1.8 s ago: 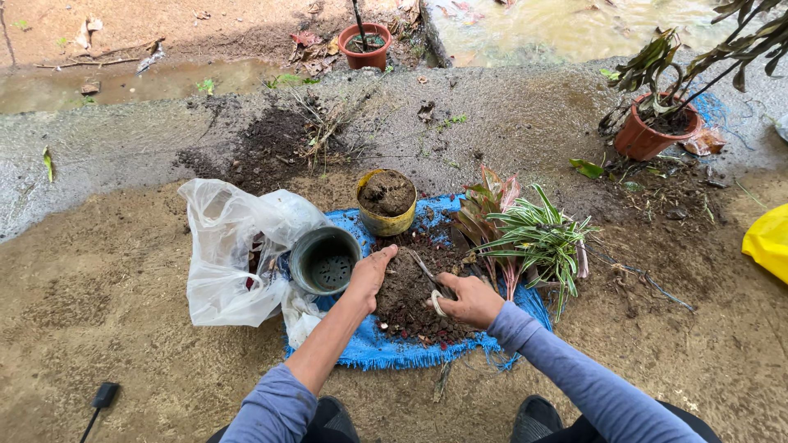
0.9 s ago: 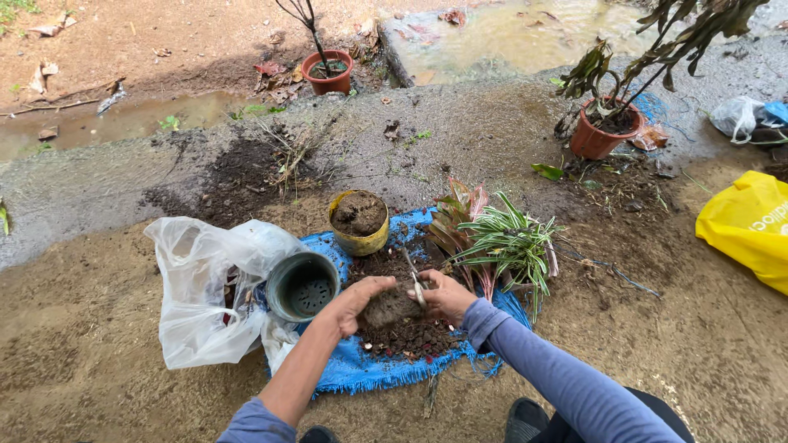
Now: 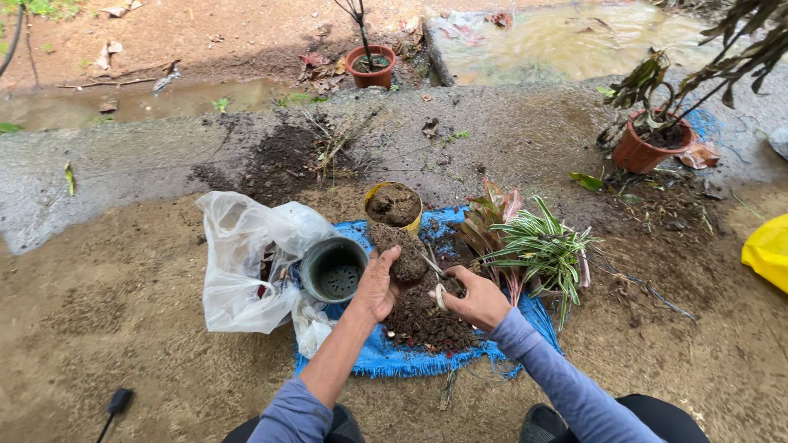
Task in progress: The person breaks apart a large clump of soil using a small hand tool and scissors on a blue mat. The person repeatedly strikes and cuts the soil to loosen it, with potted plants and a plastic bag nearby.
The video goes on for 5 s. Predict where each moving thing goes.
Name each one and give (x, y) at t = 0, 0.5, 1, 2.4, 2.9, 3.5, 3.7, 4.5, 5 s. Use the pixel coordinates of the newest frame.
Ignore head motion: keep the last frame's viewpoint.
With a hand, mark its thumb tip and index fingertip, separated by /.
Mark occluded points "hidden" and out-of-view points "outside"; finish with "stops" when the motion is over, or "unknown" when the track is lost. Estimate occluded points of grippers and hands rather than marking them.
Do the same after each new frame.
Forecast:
white-handled scissors: (438, 278) (432, 287) (432, 282) (433, 288) (436, 286) (435, 285) (438, 288) (431, 300) (434, 300)
large soil clump: (400, 253) (393, 261) (394, 248) (391, 254) (395, 250) (398, 256) (401, 258) (397, 270) (389, 266)
left hand: (397, 251)/(395, 242) (399, 263)/(380, 253) (401, 255)/(380, 248) (397, 253)/(370, 246) (405, 253)/(384, 238) (409, 260)/(389, 243) (410, 263)/(389, 246) (403, 273)/(387, 265) (396, 272)/(382, 266)
right hand: (434, 296)/(446, 274) (432, 306)/(446, 281) (427, 298)/(435, 286) (428, 295)/(425, 300) (430, 299)/(433, 293) (432, 298)/(442, 293) (431, 299)/(435, 303) (426, 312)/(438, 322) (429, 308)/(434, 315)

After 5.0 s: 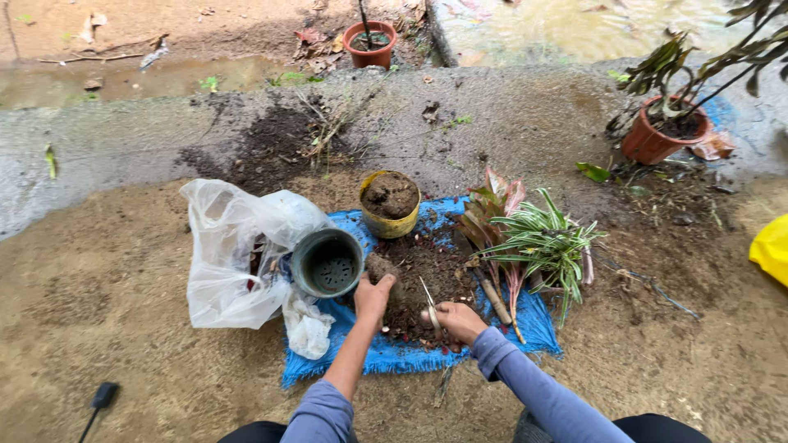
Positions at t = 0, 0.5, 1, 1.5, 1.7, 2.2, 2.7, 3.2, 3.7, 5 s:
white-handled scissors: (430, 306) (440, 287) (432, 292) (430, 281) (428, 282) (425, 307) (417, 303) stops
large soil clump: (383, 273) (407, 250) (407, 250) (398, 264) (400, 266) (391, 270) (378, 267) stops
left hand: (391, 277)/(377, 269) (411, 264)/(394, 243) (407, 272)/(393, 245) (411, 277)/(398, 260) (411, 273)/(389, 264) (391, 259)/(363, 268) (386, 262)/(355, 272) (380, 258)/(354, 270) (386, 258)/(360, 269) (382, 262)/(365, 268)
right hand: (425, 315)/(430, 322) (432, 290)/(433, 297) (422, 295)/(422, 302) (421, 287)/(428, 286) (421, 288)/(434, 283) (421, 327)/(431, 302) (411, 325)/(403, 315) (415, 309)/(425, 318) (413, 312)/(420, 310) (421, 312)/(419, 316)

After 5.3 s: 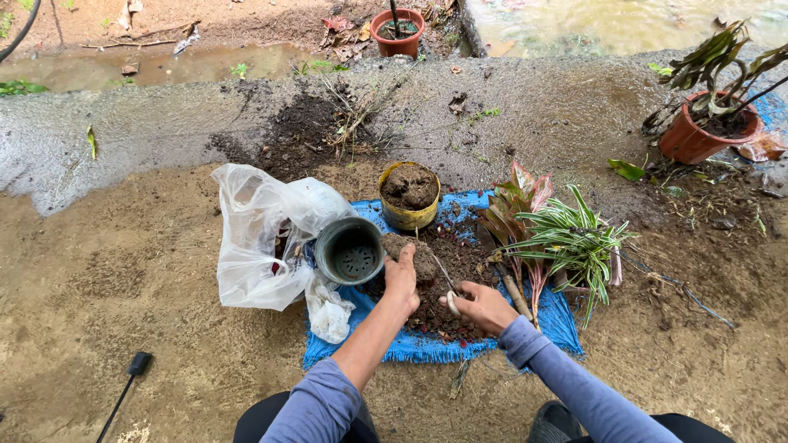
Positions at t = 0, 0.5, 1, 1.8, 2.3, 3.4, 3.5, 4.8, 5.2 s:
large soil clump: (410, 258) (413, 262) (416, 263) (414, 261) (410, 263) (416, 266) (417, 265) (426, 269) (423, 267)
left hand: (410, 246)/(386, 254) (408, 247)/(395, 257) (420, 251)/(402, 254) (418, 249)/(396, 253) (417, 252)/(402, 252) (416, 254)/(417, 256) stops
right hand: (445, 299)/(453, 300) (449, 298)/(450, 304) (443, 303)/(455, 295) (444, 307)/(455, 290) (440, 320)/(442, 313) (441, 311)/(451, 310) (441, 310)/(446, 314) (446, 315)/(460, 309) (448, 311)/(453, 306)

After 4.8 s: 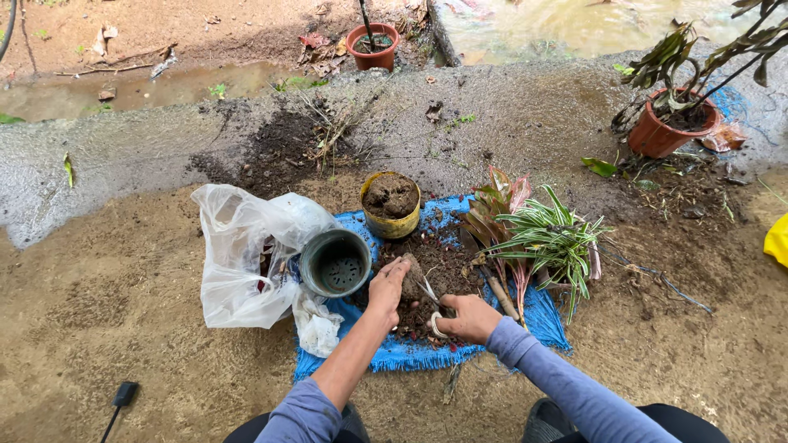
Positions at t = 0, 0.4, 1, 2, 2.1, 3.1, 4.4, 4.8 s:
right hand: (433, 321)/(448, 315) (436, 317)/(441, 311) (439, 323)/(440, 308) (437, 301)/(444, 313) (434, 303)/(444, 314) (436, 320)/(447, 311) (433, 310)/(438, 320) (434, 319)/(446, 300)

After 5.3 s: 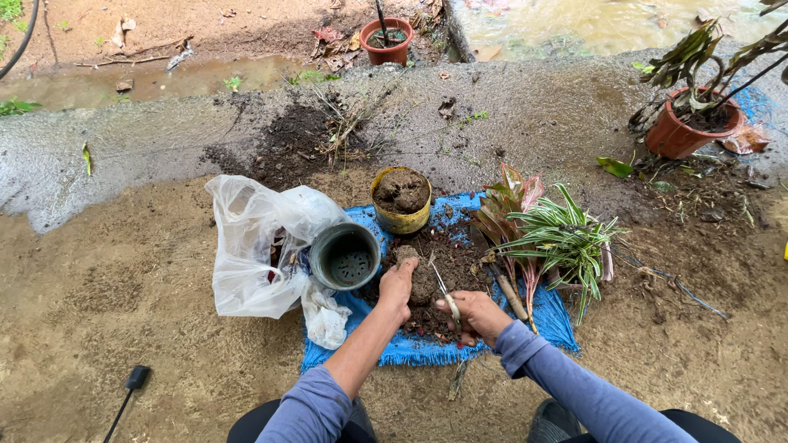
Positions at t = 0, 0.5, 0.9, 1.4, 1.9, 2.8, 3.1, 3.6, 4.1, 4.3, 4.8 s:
large soil clump: (416, 274) (417, 274) (416, 273) (420, 276) (417, 272) (417, 270) (415, 264) (413, 267) (409, 267) stops
left hand: (413, 260)/(412, 262) (414, 260)/(415, 261) (413, 257)/(401, 262) (418, 262)/(422, 262) (412, 256)/(405, 259) (414, 255)/(409, 258) (405, 246)/(395, 259) (413, 254)/(389, 264) (408, 252)/(384, 263) (411, 253)/(383, 258) (401, 246)/(383, 263)
right hand: (441, 303)/(445, 313) (442, 315)/(455, 308) (444, 305)/(450, 314) (445, 313)/(453, 298) (445, 305)/(443, 299) (442, 305)/(449, 300) (438, 310)/(450, 301) (439, 306)/(445, 312) (437, 308)/(449, 299) (433, 313)/(443, 307) (440, 304)/(439, 306)

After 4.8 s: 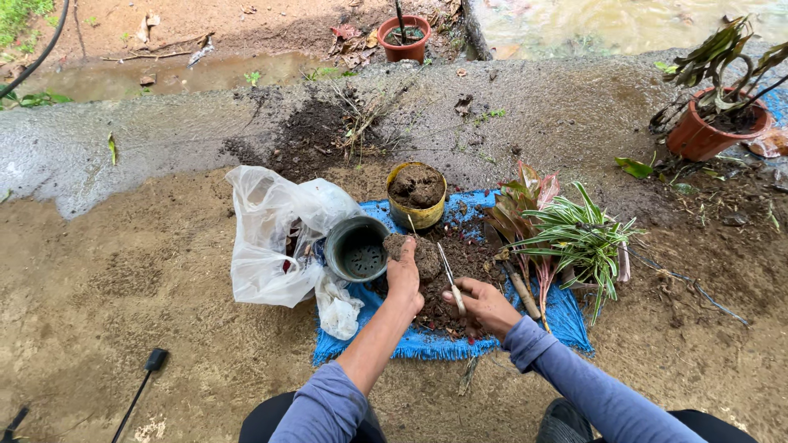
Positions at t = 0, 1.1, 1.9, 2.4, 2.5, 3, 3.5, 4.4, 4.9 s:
large soil clump: (414, 255) (422, 254) (420, 256) (420, 268) (420, 267) (423, 268) (422, 269) (427, 263) (423, 262)
left hand: (409, 238)/(391, 256) (426, 243)/(396, 246) (412, 237)/(405, 243) (417, 249)/(419, 248) (417, 249)/(418, 248) (419, 250)/(409, 251) (419, 252)/(414, 252) stops
right hand: (447, 296)/(446, 298) (446, 294)/(459, 292) (452, 297)/(464, 283) (442, 305)/(456, 289) (444, 303)/(457, 296) (443, 309)/(463, 294) (447, 303)/(458, 313) (447, 303)/(450, 294) (450, 293)/(453, 303)

